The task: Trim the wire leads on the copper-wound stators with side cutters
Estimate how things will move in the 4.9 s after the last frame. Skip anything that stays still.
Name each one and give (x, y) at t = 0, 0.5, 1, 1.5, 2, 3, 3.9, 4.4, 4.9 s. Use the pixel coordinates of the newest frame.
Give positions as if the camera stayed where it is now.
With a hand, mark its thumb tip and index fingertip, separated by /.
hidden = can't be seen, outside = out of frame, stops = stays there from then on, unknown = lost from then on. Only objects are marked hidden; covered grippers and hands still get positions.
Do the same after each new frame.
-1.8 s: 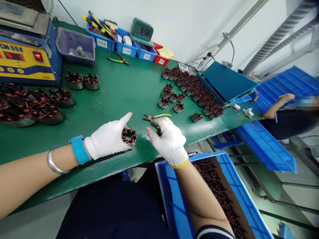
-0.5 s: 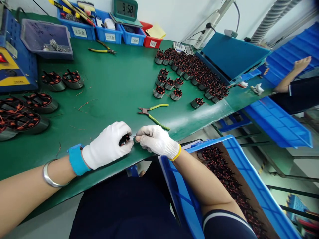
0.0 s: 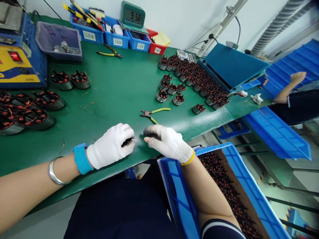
green-handled side cutters: (152, 115) (152, 115) (152, 115) (152, 115) (152, 115) (152, 115) (152, 115) (153, 122) hidden
copper-wound stator: (127, 141) (127, 140) (127, 137) (130, 135) (128, 141) (105, 115) (119, 131) stops
left hand: (133, 141)/(132, 142) (132, 141)/(130, 141) (130, 129)/(131, 135) (122, 126)/(123, 134) (130, 165)/(130, 151) (118, 119)/(107, 103) (124, 133)/(123, 135) (127, 129)/(126, 132) (127, 132)/(124, 130)
right hand: (146, 139)/(146, 135) (130, 142)/(135, 144) (136, 135)/(139, 139) (142, 135)/(145, 142) (141, 135)/(144, 142) (106, 151)/(109, 146) (150, 137)/(158, 107) (159, 133)/(162, 124) unknown

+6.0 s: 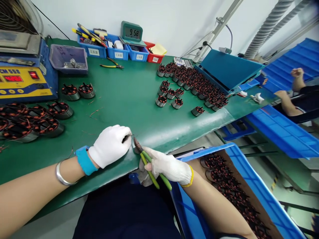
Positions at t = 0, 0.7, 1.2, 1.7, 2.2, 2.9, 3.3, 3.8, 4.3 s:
green-handled side cutters: (147, 159) (147, 157) (145, 155) (149, 132) (162, 124) stops
copper-wound stator: (125, 139) (124, 138) (124, 139) (118, 144) (160, 110) (172, 108) stops
copper-wound stator: (49, 128) (49, 128) (49, 128) (49, 128) (48, 126) (135, 139) (133, 138) stops
left hand: (129, 136)/(128, 139) (130, 137)/(130, 139) (130, 136)/(129, 140) (79, 102)/(67, 95) (59, 129)/(50, 131) (127, 147)/(128, 124) (140, 144)/(134, 117) (137, 143)/(134, 118) (135, 142)/(135, 118)
right hand: (144, 168)/(136, 155) (142, 161)/(137, 155) (140, 162)/(138, 154) (132, 146)/(132, 125) (155, 113)/(159, 110) (148, 134)/(149, 121) (143, 133)/(143, 137) (141, 138)/(144, 138) (140, 136)/(145, 143)

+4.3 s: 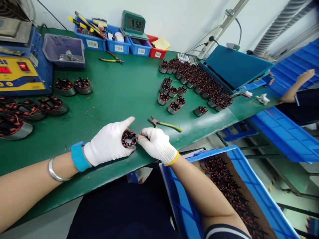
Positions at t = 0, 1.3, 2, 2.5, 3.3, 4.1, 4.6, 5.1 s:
left hand: (133, 143)/(134, 117) (138, 146)/(135, 117) (135, 147)/(136, 120) (136, 148)/(137, 120) (137, 143)/(132, 115) (132, 146)/(126, 109) (130, 148)/(131, 112) (130, 146)/(131, 115)
right hand: (138, 137)/(144, 144) (142, 135)/(143, 139) (146, 135)/(144, 138) (144, 138)/(144, 143) (148, 131)/(148, 133) (133, 135)/(133, 129) (142, 132)/(146, 135) (131, 148)/(133, 132)

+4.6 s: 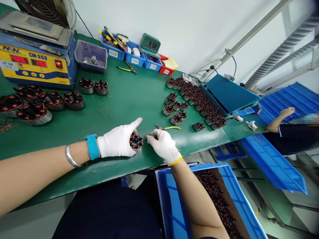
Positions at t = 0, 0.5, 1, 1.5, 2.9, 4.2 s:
left hand: (137, 149)/(142, 118) (136, 148)/(141, 119) (139, 148)/(141, 140) (137, 147)/(137, 147) (139, 133)/(136, 125) (142, 150)/(143, 134)
right hand: (148, 137)/(151, 140) (137, 149)/(139, 136) (143, 148)/(142, 152) (152, 151)/(151, 154) (146, 145)/(144, 148) (151, 148)/(155, 154)

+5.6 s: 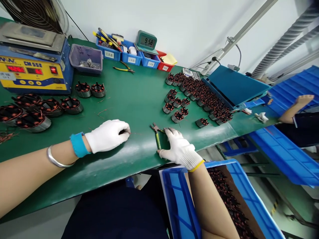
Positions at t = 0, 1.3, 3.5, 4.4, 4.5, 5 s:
green-handled side cutters: (159, 135) (143, 151) (165, 138) (158, 129) (159, 129) (163, 127)
copper-wound stator: (123, 131) (125, 131) (153, 100) stops
copper-wound stator: (72, 106) (72, 106) (72, 106) (71, 105) (79, 107) (133, 148)
left hand: (128, 134)/(126, 137) (131, 132)/(130, 133) (147, 139)/(145, 120) (79, 108)/(74, 105) (87, 112)/(82, 109) (132, 159)/(137, 130)
right hand: (159, 149)/(165, 129) (141, 159)/(134, 145) (160, 155)/(171, 123) (160, 132)/(167, 122) (158, 132)/(166, 119) (141, 155)/(141, 145)

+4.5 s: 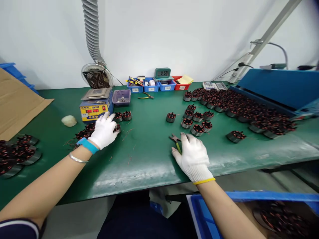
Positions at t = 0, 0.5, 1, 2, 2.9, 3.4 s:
copper-wound stator: (115, 128) (151, 160) (150, 161) (147, 157) stops
left hand: (119, 131)/(117, 129) (150, 171)/(154, 144) (151, 165)/(154, 144) (149, 164)/(150, 136) (148, 165)/(149, 134) (149, 167)/(152, 136)
right hand: (175, 147)/(182, 133) (159, 168)/(159, 159) (158, 161)/(162, 160) (161, 153)/(161, 154) (165, 154)/(168, 155) (156, 164)/(155, 163)

